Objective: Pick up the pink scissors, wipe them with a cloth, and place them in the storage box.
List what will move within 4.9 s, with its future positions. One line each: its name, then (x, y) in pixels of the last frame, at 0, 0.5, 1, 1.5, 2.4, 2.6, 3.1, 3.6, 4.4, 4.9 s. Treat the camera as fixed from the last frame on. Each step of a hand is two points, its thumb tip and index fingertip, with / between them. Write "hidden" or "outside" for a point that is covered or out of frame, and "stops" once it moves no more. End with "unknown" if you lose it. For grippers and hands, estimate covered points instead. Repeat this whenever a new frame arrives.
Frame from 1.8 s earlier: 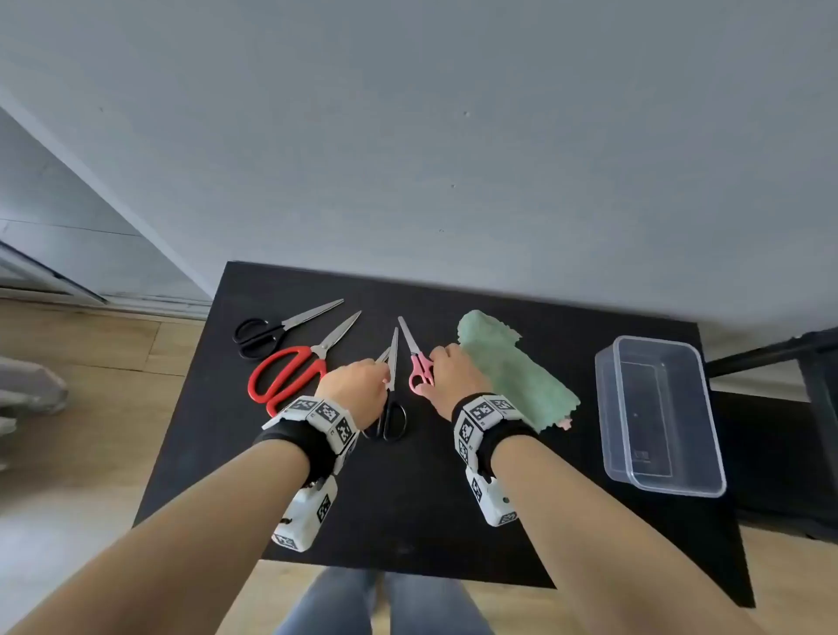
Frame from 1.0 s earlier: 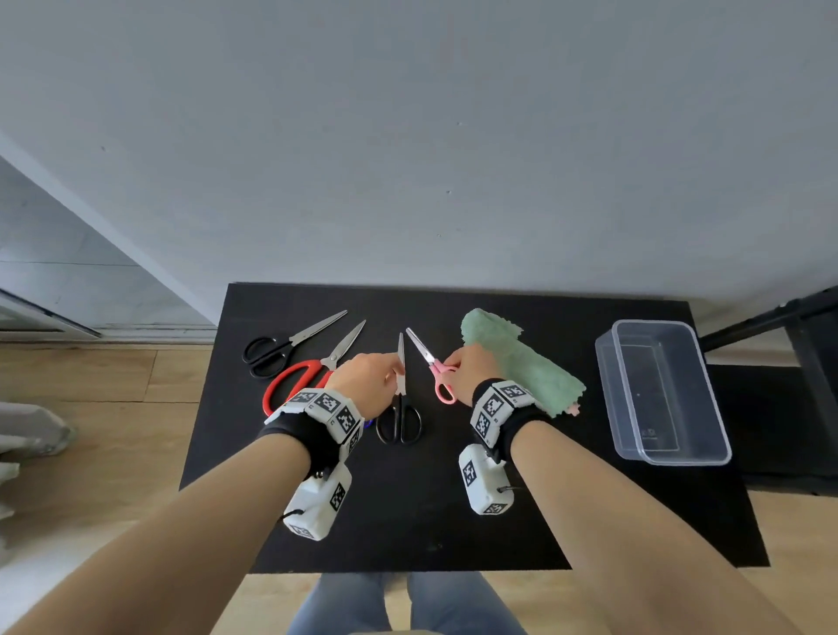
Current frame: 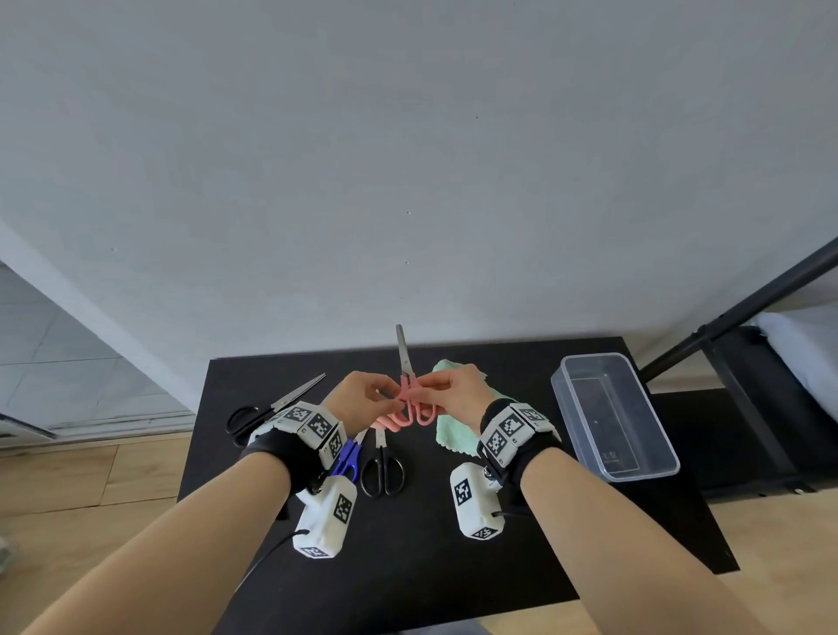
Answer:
pink scissors: (409, 378) (417, 370) (420, 368) (419, 357) (427, 404) (435, 424) (435, 440) (442, 405) (417, 381) (407, 374)
green and pink cloth: (458, 419) (458, 419) (458, 419) (458, 419) (458, 419) (510, 400) (506, 398) (491, 392) (448, 406) (449, 405)
left hand: (402, 406)/(406, 406) (395, 390)/(400, 392) (385, 365)/(386, 375) (410, 366)/(413, 368) (430, 402)/(433, 405) (440, 428)/(438, 426) (439, 446)/(437, 441) (443, 412)/(443, 408) (419, 391)/(415, 383) (406, 378)/(404, 370)
right hand: (409, 392)/(405, 387) (430, 394)/(428, 394) (435, 390)/(432, 388) (423, 389)/(421, 384) (496, 452)/(498, 448) (487, 463)/(507, 467) (503, 453)/(504, 452) (465, 391)/(469, 404) (418, 387)/(419, 384) (428, 390)/(430, 393)

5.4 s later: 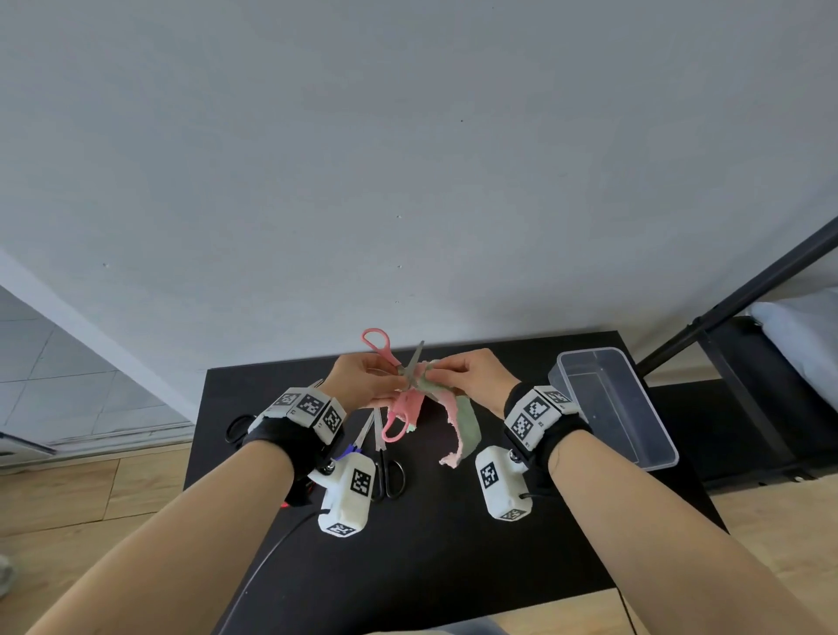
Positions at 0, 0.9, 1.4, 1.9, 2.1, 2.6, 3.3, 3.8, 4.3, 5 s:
pink scissors: (406, 376) (403, 376) (370, 365) (383, 369) (389, 364) (392, 368) (393, 368) (375, 364) (393, 363) (393, 363)
green and pink cloth: (443, 407) (444, 415) (448, 401) (442, 399) (435, 398) (425, 403) (418, 407) (439, 394) (422, 402) (420, 405)
left hand: (408, 383)/(403, 375) (403, 381)/(400, 372) (369, 370)/(365, 363) (386, 374)/(380, 369) (393, 369)/(390, 366) (393, 376)/(393, 371) (393, 378)/(390, 370) (373, 371)/(373, 366) (392, 371)/(396, 368) (397, 372)/(394, 371)
right hand: (427, 374)/(422, 369) (416, 387)/(417, 395) (449, 388)/(447, 398) (440, 364)/(433, 364) (437, 364)/(426, 364) (416, 374)/(407, 369) (406, 368)/(404, 369) (455, 359)/(449, 359) (415, 365)/(403, 364) (406, 364)/(401, 367)

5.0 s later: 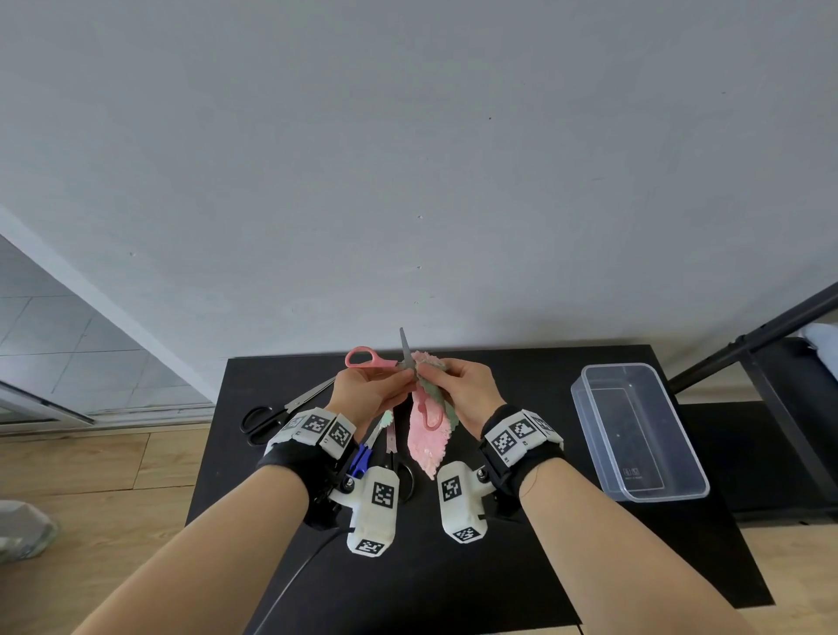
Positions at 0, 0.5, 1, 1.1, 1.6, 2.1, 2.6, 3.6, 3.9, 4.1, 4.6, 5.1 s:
pink scissors: (407, 367) (410, 369) (413, 370) (415, 366) (413, 369) (393, 383) (415, 368) (407, 392) (407, 390) (407, 390) (372, 388) (397, 396)
green and pink cloth: (429, 415) (432, 414) (440, 405) (435, 409) (432, 416) (450, 398) (434, 413) (438, 425) (439, 426) (439, 430) (453, 411) (433, 428)
left hand: (410, 376)/(407, 374) (410, 376)/(405, 371) (411, 375)/(410, 368) (411, 375)/(411, 367) (414, 379)/(414, 373) (390, 387)/(391, 383) (416, 375)/(414, 370) (405, 394)/(406, 391) (404, 394)/(403, 389) (407, 391)/(405, 389) (375, 387)/(373, 385) (398, 397)/(396, 395)
right hand: (419, 368)/(415, 371) (434, 372)/(431, 370) (441, 356)/(434, 354) (433, 363)/(427, 360) (421, 369)/(418, 368) (465, 353)/(460, 353) (424, 368)/(415, 363) (421, 382)/(419, 376) (411, 398)/(410, 395) (412, 395)/(412, 391) (454, 372)/(454, 367) (407, 385)/(403, 396)

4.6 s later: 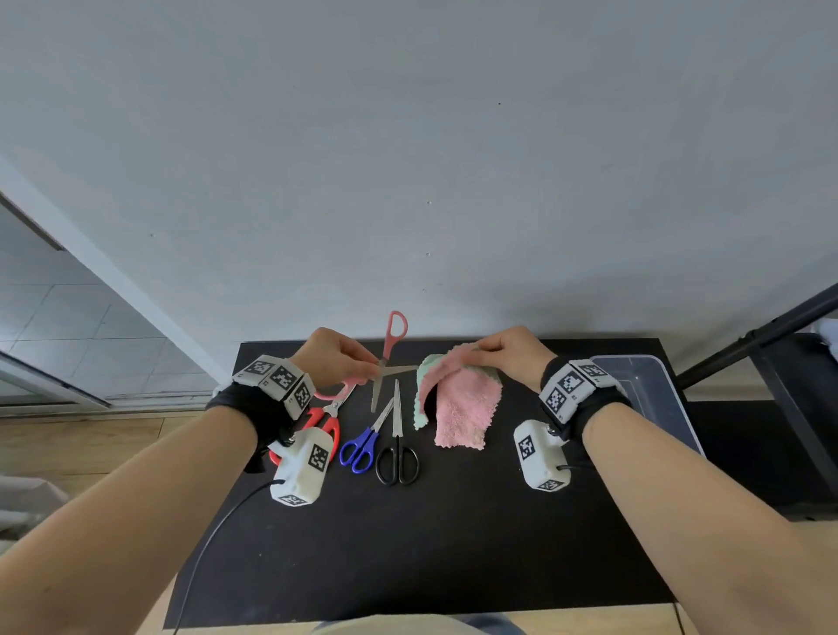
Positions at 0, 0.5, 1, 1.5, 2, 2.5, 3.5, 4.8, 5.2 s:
pink scissors: (380, 371) (404, 378) (404, 382) (405, 382) (400, 385) (401, 380) (395, 377) (411, 371) (405, 373)
green and pink cloth: (458, 395) (438, 411) (437, 413) (439, 417) (441, 413) (444, 407) (447, 402) (444, 418) (435, 418)
left hand: (382, 369)/(380, 367) (404, 379)/(403, 377) (402, 382)/(403, 382) (403, 383)/(404, 382) (399, 384)/(400, 384) (403, 380)/(402, 379) (384, 390)/(390, 375) (403, 367)/(393, 356) (402, 373)/(400, 372)
right hand: (460, 357)/(460, 353) (413, 368)/(410, 379) (414, 379)/(414, 389) (409, 385)/(408, 386) (424, 383)/(423, 384) (436, 375)/(436, 375) (457, 368)/(455, 365) (415, 373)/(415, 365) (411, 377)/(409, 370)

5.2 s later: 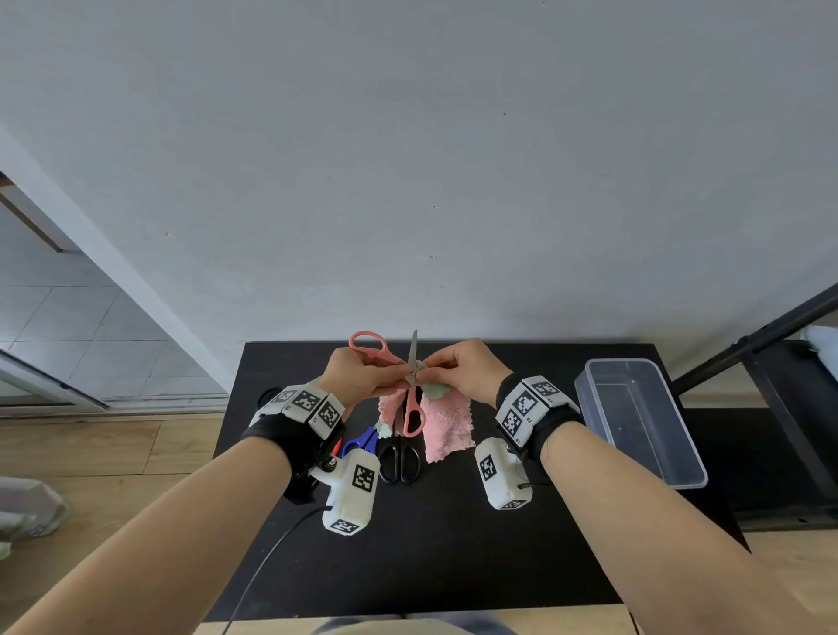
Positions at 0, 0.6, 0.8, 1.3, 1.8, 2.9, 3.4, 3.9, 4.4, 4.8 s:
pink scissors: (410, 371) (402, 367) (408, 364) (407, 368) (409, 370) (412, 359) (406, 363) (407, 344) (407, 349) (401, 351)
green and pink cloth: (439, 415) (451, 398) (433, 403) (428, 414) (434, 413) (431, 411) (432, 412) (436, 398) (419, 394) (424, 399)
left hand: (407, 371)/(404, 370) (399, 360)/(396, 357) (407, 360)/(403, 357) (406, 368)/(400, 367) (407, 370)/(402, 368) (410, 362)/(413, 359) (402, 369)/(402, 364) (404, 350)/(407, 345) (405, 355)/(405, 351) (399, 356)/(396, 351)
right hand: (416, 375)/(413, 368) (440, 349)/(437, 346) (417, 356)/(412, 358) (412, 375)/(410, 374) (432, 383)/(431, 383) (423, 364)/(419, 362) (434, 370)/(429, 370) (436, 357)/(428, 353) (418, 354)/(413, 353) (426, 355)/(419, 351)

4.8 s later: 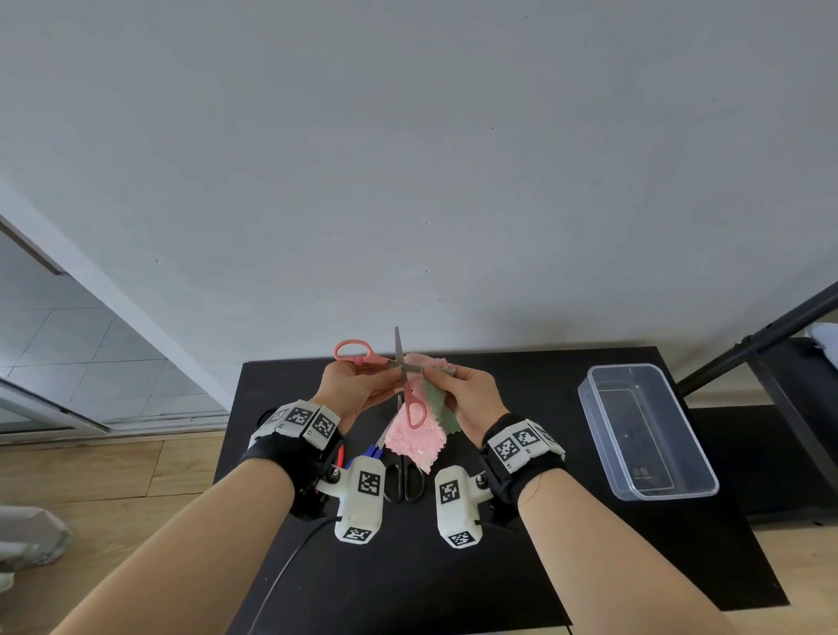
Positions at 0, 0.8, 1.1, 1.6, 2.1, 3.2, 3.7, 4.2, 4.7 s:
pink scissors: (399, 368) (405, 366) (407, 371) (416, 378) (415, 371) (401, 390) (401, 392) (402, 395) (395, 396)
green and pink cloth: (424, 416) (422, 416) (423, 421) (431, 408) (437, 411) (441, 411) (439, 421) (434, 427) (439, 420)
left hand: (397, 374)/(394, 369) (404, 375)/(407, 367) (407, 381)/(406, 374) (413, 387)/(412, 380) (414, 377)/(413, 370) (398, 395)/(398, 387) (403, 397)/(403, 393) (399, 398)/(400, 394) (391, 397)/(394, 394)
right hand: (424, 371)/(417, 367) (411, 370)/(406, 361) (413, 368)/(407, 366) (437, 354)/(435, 356) (420, 369)/(418, 361) (448, 352)/(446, 352) (401, 381)/(413, 393) (405, 400)/(405, 397) (422, 393)/(427, 393)

